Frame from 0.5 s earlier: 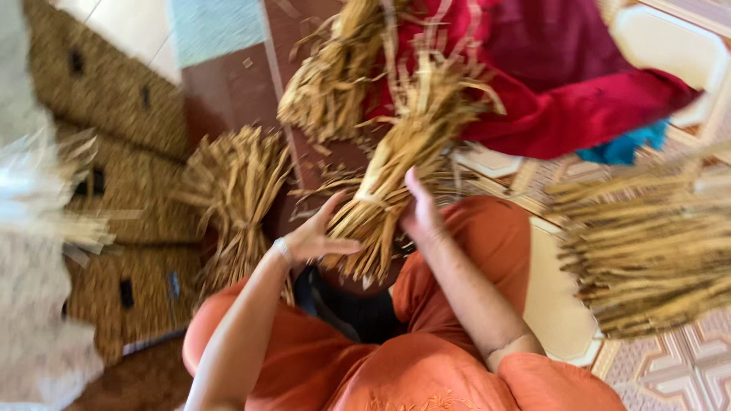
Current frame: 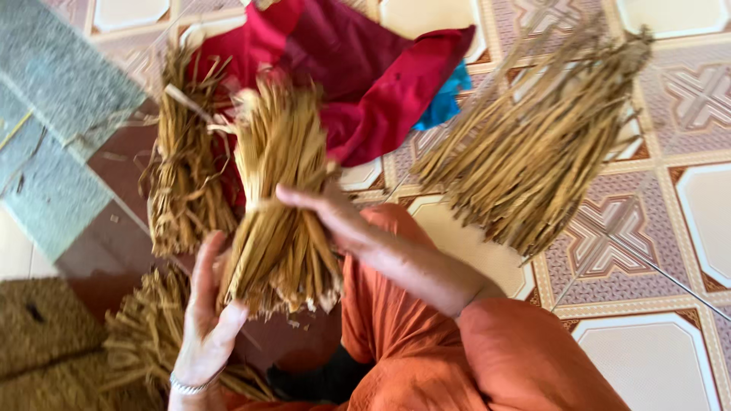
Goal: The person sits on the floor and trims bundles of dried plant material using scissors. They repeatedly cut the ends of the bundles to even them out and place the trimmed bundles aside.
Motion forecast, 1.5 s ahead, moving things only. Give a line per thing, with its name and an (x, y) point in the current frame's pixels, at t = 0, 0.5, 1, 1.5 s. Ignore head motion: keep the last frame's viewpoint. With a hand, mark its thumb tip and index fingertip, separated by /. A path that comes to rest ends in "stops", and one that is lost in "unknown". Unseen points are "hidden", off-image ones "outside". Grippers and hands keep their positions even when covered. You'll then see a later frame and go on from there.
tied bundle of dried golden stalks: (280, 196) (472, 77) (502, 103) (462, 131)
left hand: (246, 298)/(215, 241) (241, 270)/(241, 242) (198, 294)/(202, 274) (163, 288)/(166, 275)
right hand: (284, 197)/(278, 192) (481, 70)/(490, 51) (487, 116)/(498, 113) (382, 164)/(385, 159)

